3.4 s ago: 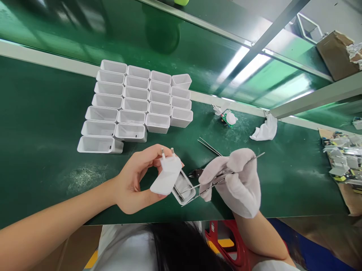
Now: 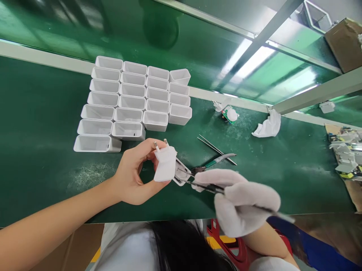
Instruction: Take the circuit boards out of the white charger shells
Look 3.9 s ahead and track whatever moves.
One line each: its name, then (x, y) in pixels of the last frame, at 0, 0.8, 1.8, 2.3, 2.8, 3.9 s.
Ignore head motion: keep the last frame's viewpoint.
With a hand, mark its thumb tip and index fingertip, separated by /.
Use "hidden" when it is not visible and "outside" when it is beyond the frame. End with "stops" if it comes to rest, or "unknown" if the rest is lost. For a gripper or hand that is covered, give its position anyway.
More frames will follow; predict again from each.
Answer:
white charger with plug cap: (173, 168) (169, 164) (162, 165) (231, 81) (219, 76) (219, 76)
white charger shell: (128, 130) (128, 130) (128, 130) (123, 132) (156, 146) (166, 159)
circuit board with plug cap: (229, 114) (229, 114) (229, 114) (229, 114) (225, 107) (221, 146)
left hand: (168, 179)/(170, 157) (167, 174)/(165, 157) (163, 174)/(156, 152) (148, 141)/(149, 130) (160, 153)/(159, 140) (171, 171)/(172, 136)

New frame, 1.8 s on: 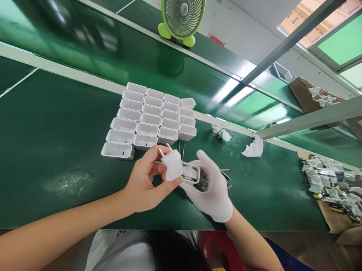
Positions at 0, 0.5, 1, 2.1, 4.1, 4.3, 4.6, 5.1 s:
white charger with plug cap: (182, 169) (235, 107) (70, 49) stops
white charger shell: (145, 142) (142, 142) (168, 157) (176, 168) (185, 183) stops
circuit board with plug cap: (223, 135) (223, 135) (223, 131) (228, 156) (213, 183) (212, 184) stops
left hand: (182, 177)/(177, 160) (162, 151)/(163, 142) (171, 163)/(172, 151) (178, 180)/(183, 149) (184, 191)/(198, 165) stops
right hand: (184, 181)/(199, 155) (229, 112)/(232, 109) (218, 136)/(222, 134) (235, 165)/(220, 147) (208, 209)/(200, 171) (201, 211)/(206, 172) (199, 214)/(211, 170) (197, 214)/(211, 167)

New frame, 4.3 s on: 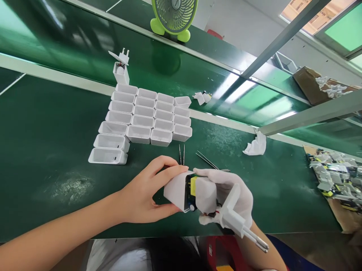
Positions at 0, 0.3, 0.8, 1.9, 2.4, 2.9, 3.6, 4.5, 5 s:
white charger shell: (177, 191) (177, 191) (177, 191) (176, 191) (180, 189) (170, 177) (179, 174) (174, 174) (170, 171)
circuit board with plug cap: (202, 194) (201, 194) (201, 194) (196, 192) (198, 196) (172, 177) (174, 176) (176, 174) (176, 172)
left hand: (179, 199)/(190, 170) (178, 199)/(190, 171) (178, 198)/(190, 170) (179, 199)/(191, 170) (180, 210)/(187, 172) (177, 196)/(179, 162) (177, 191)/(174, 188) (174, 182)/(174, 171) (164, 187)/(160, 164)
right hand: (194, 221)/(200, 177) (193, 223)/(205, 175) (192, 223)/(205, 172) (186, 213)/(199, 171) (200, 258)/(212, 169) (174, 182)/(174, 159) (179, 177)/(182, 161) (180, 176)/(170, 170) (183, 178)/(172, 174)

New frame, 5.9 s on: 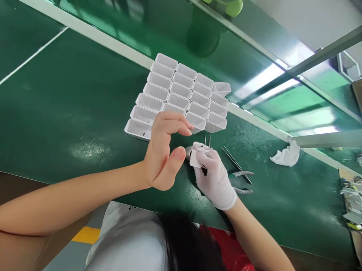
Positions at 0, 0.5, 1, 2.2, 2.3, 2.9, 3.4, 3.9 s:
white charger shell: (194, 154) (245, 172) (244, 163) (245, 182) (245, 183) (245, 180) (299, 132) (262, 7)
circuit board with plug cap: (197, 156) hidden hidden (245, 181) (246, 182) (251, 181) (320, 129) hidden
left hand: (182, 151)/(189, 137) (212, 180)/(232, 151) (211, 178)/(228, 151) (218, 221)/(219, 171) (216, 226)/(217, 173) (210, 212)/(211, 168) (204, 166)/(205, 135) (198, 146)/(200, 134)
right hand: (201, 163)/(194, 161) (229, 161)/(214, 150) (224, 161)/(208, 151) (214, 182)/(209, 177) (215, 185)/(213, 179) (212, 183)/(207, 170) (242, 135)/(263, 117) (253, 96)/(263, 90)

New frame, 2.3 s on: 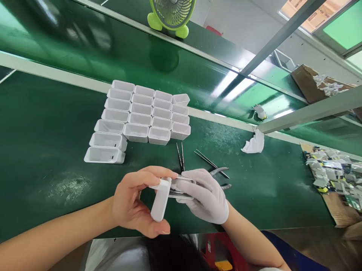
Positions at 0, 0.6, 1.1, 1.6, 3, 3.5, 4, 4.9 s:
white charger shell: (181, 188) (182, 185) (221, 132) (152, 55) stops
circuit board with plug cap: (177, 188) (179, 186) (223, 131) (152, 15) stops
white charger shell: (159, 135) (159, 135) (159, 135) (159, 135) (161, 158) (163, 158) (161, 160) (177, 181)
circuit board with plug cap: (260, 112) (260, 112) (260, 112) (260, 112) (204, 93) (192, 95) (254, 97) (205, 185)
left hand: (174, 235)/(163, 184) (171, 222)/(162, 180) (159, 179)/(159, 149) (164, 158)/(165, 146) (164, 162)/(162, 145) (164, 165)/(163, 147) (173, 169)/(164, 149) (170, 187)/(184, 164)
right hand: (185, 191)/(178, 187) (179, 191)/(172, 180) (204, 138)/(215, 120) (213, 101)/(220, 94) (203, 100)/(204, 95) (190, 100)/(194, 97) (246, 103)/(229, 102) (209, 213)/(220, 168)

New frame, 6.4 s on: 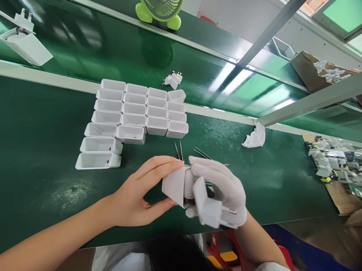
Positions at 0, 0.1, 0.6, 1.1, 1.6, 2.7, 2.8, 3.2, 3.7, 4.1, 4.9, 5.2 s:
white charger shell: (175, 186) (176, 186) (168, 176) (175, 171) (176, 170) (227, 169) (171, 163) (174, 163) (164, 163) (178, 174) (168, 175) (168, 177)
circuit board with plug cap: (193, 187) (190, 189) (172, 177) (170, 166) (171, 164) (257, 174) (181, 169) (186, 170) (168, 162) (169, 165) (170, 174) (164, 168)
left hand: (171, 192)/(185, 165) (169, 195)/(185, 165) (160, 183)/(174, 153) (164, 170)/(169, 143) (167, 183)/(179, 183) (119, 169)/(125, 145) (118, 170)/(127, 147) (117, 173)/(131, 155) (127, 167)/(137, 154) (177, 193)/(177, 157) (176, 188)/(173, 156) (173, 178)/(167, 158)
right hand: (186, 208)/(198, 167) (185, 209)/(195, 170) (173, 180)/(177, 157) (172, 176)/(178, 155) (174, 174)/(180, 155) (194, 166)/(188, 164) (181, 167)/(171, 163) (176, 172)/(166, 173) (174, 171)/(164, 168) (188, 163)/(177, 153) (177, 181)/(169, 172) (182, 178)/(168, 164)

